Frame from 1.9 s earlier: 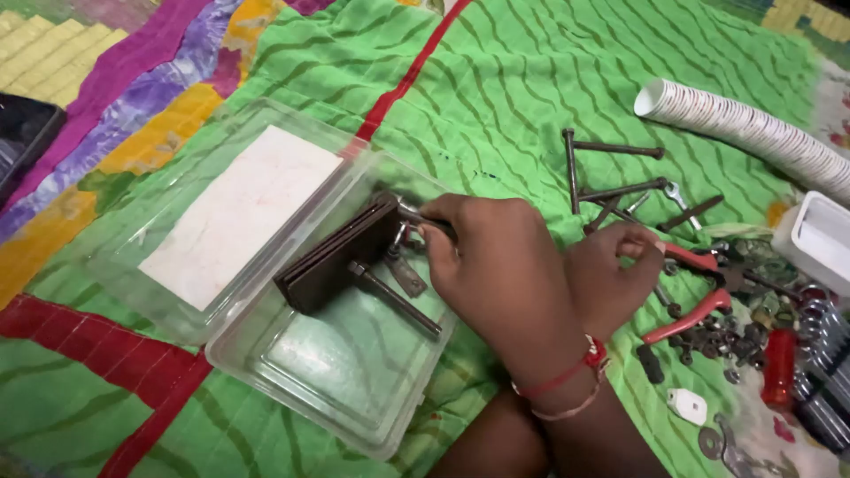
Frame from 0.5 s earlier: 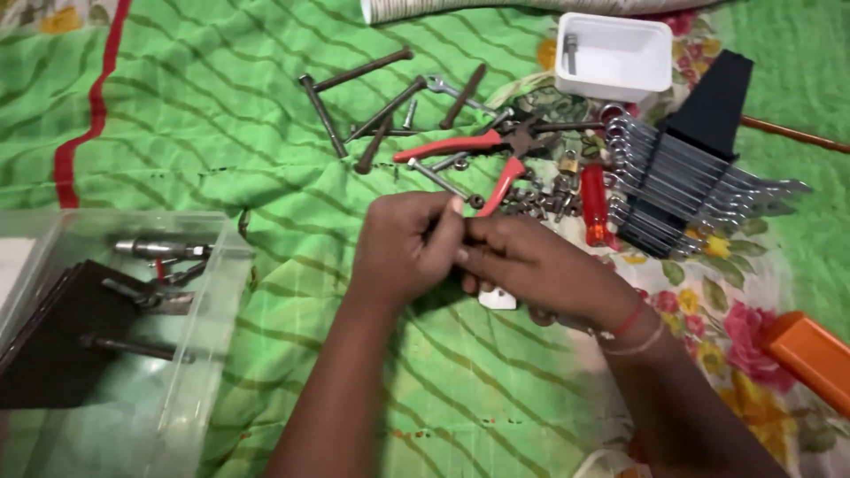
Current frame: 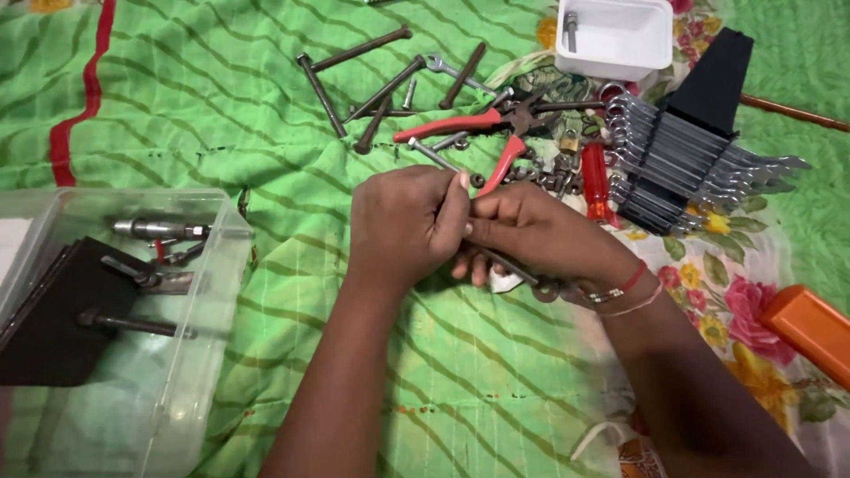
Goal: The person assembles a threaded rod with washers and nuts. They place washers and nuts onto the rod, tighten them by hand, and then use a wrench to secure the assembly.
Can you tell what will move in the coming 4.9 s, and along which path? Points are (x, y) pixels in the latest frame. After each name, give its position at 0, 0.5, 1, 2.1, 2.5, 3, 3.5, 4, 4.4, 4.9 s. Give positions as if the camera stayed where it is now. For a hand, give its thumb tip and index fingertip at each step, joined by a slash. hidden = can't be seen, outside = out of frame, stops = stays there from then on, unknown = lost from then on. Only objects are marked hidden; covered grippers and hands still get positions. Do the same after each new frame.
long threaded bolt with stacked washers: (489, 255) (467, 232) (457, 213) (450, 218) (449, 213) (451, 217) (454, 214) (454, 213) (453, 213) (441, 202)
left hand: (464, 178)/(455, 200) (452, 174)/(442, 206) (418, 140)/(441, 183) (416, 149)/(405, 196) (447, 156)/(440, 192) (425, 154)/(422, 194) (421, 148)/(416, 187) (424, 148)/(423, 193) (417, 148)/(417, 189) (426, 145)/(426, 190)
right hand: (463, 227)/(455, 253) (457, 231)/(463, 213) (453, 217)/(441, 248) (438, 226)/(448, 208) (448, 215)/(454, 183) (441, 228)/(459, 179) (442, 235)/(459, 184) (439, 235)/(460, 179) (439, 248)/(457, 164) (444, 210)/(468, 168)

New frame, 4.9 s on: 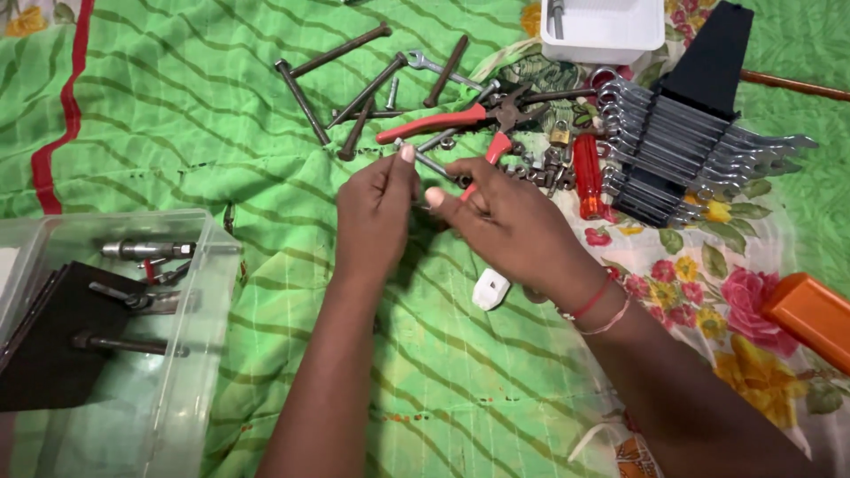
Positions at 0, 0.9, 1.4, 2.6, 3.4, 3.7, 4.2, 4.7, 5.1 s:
long threaded bolt with stacked washers: (428, 206) (450, 210) (448, 209) (436, 206) (448, 204) (443, 207) (454, 214) (451, 190) (451, 193)
dark hex nut: (432, 212) (443, 210) (445, 209) (448, 208) (458, 204) (458, 210) (462, 216) (463, 191) (462, 194)
left hand: (407, 150)/(412, 194) (432, 175)/(408, 206) (407, 181)/(399, 166) (413, 179)/(402, 164) (406, 176)/(401, 162) (409, 178)/(404, 163) (409, 180)/(404, 162) (398, 169)/(395, 156) (398, 166)/(395, 154)
right hand: (430, 214)/(456, 168) (444, 247)/(457, 155) (440, 240)/(455, 157) (444, 221)/(449, 139) (463, 262)/(472, 144) (466, 230)/(481, 151) (456, 212)/(459, 194) (460, 258)/(481, 147) (462, 222)/(481, 136)

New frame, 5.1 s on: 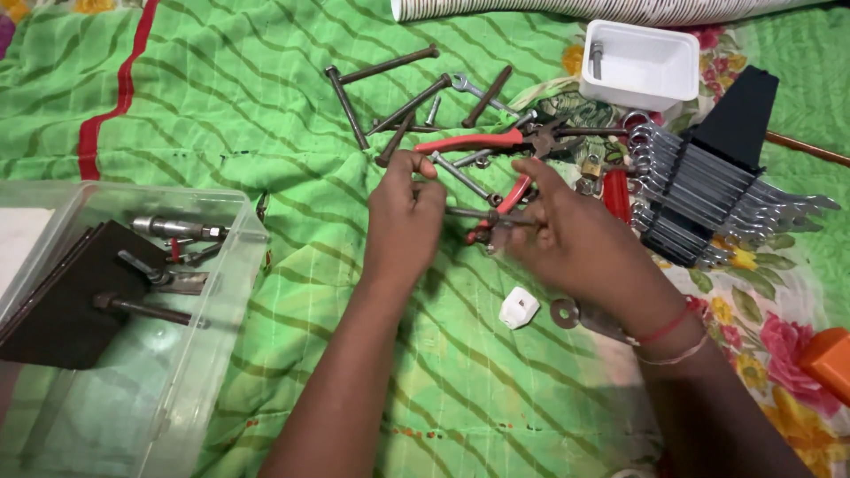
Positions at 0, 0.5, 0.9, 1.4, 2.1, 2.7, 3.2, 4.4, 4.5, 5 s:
long threaded bolt with stacked washers: (481, 215) (498, 219) (491, 216) (488, 209) (487, 209) (479, 215) (476, 205) stops
dark hex nut: (493, 216) (492, 219) (508, 216) (499, 208) (499, 209) (498, 215) (498, 202) (500, 205) (501, 205) (522, 198)
left hand: (431, 185)/(429, 173) (493, 203)/(475, 216) (478, 193)/(457, 216) (455, 191)/(443, 218) (449, 192)/(439, 216) stops
right hand: (491, 243)/(516, 164) (507, 232)/(530, 165) (504, 214)/(522, 164) (490, 239)/(516, 150) (482, 241)/(517, 146) (495, 221)/(515, 222) (498, 197)/(520, 228) (495, 214)/(499, 217) (494, 209)/(497, 215) (502, 219)/(503, 196)

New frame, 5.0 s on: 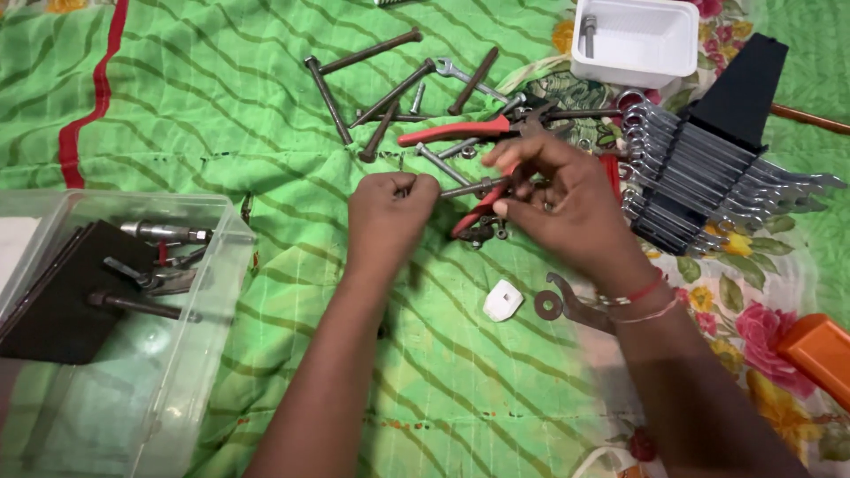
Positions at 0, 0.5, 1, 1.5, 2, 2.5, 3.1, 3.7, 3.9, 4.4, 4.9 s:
dark hex nut: (506, 181) (506, 190) (491, 199) (485, 192) (499, 188) (486, 182) (504, 190) (505, 193) (501, 190) (516, 178) (508, 181)
right hand: (486, 204)/(487, 179) (480, 190)/(478, 165) (484, 208)/(495, 172) (475, 207)/(480, 168) (523, 189)/(503, 140) (497, 209)/(487, 184) (497, 202)/(480, 190) (502, 194)/(494, 182) (499, 195)/(488, 179) (507, 171)/(490, 168) (508, 177)/(497, 180)

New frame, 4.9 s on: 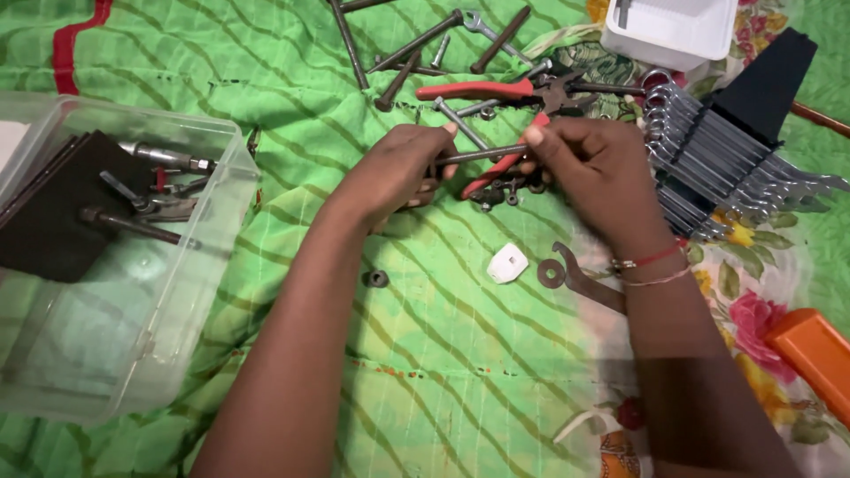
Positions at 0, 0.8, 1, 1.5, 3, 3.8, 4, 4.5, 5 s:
large rusty washer: (551, 274) (551, 274) (551, 274) (551, 274) (551, 274) (553, 275) (552, 279) (569, 149) (554, 156)
left hand: (453, 125)/(447, 175) (448, 128)/(443, 173) (448, 129)/(444, 172) (450, 128)/(448, 171) (448, 133)/(443, 171) (450, 142)/(447, 172) (447, 142)/(446, 173) (443, 141)/(445, 175) (445, 136)/(473, 162)
right hand: (533, 143)/(520, 146) (542, 132)/(529, 134) (539, 139)/(532, 127) (535, 152)/(532, 131) (536, 147)/(534, 133) (568, 265)/(561, 253) (540, 287)/(550, 259) (577, 158)/(582, 160) (555, 170)/(560, 166)

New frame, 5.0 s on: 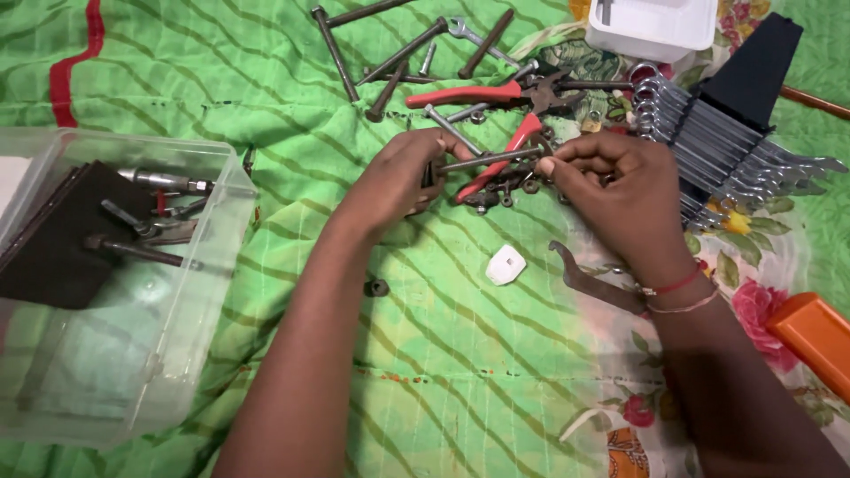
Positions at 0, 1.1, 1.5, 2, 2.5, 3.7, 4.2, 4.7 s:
long threaded bolt with stacked washers: (483, 159) (522, 169) (456, 119) (459, 124) (469, 130) (480, 139) (498, 153) (507, 167)
large rusty washer: (545, 151) (467, 192) (423, 161) (424, 161) (430, 166) (435, 169) hidden hidden
small silver washer: hidden hidden hidden hidden hidden (568, 217) (555, 192) (573, 151)
left hand: (436, 137)/(466, 161) (494, 163)/(483, 190) (423, 129)/(445, 141) (425, 135)/(445, 146) (433, 139)/(448, 152) (440, 144)/(452, 159) (452, 150)/(467, 165) (458, 161)/(471, 173)
right hand: (547, 164)/(552, 160) (471, 220)/(471, 202) (567, 193)/(568, 159) (574, 194)/(564, 172) (570, 198)/(572, 184) (579, 229)/(568, 203) (559, 194)/(556, 186) (578, 162)/(584, 144)

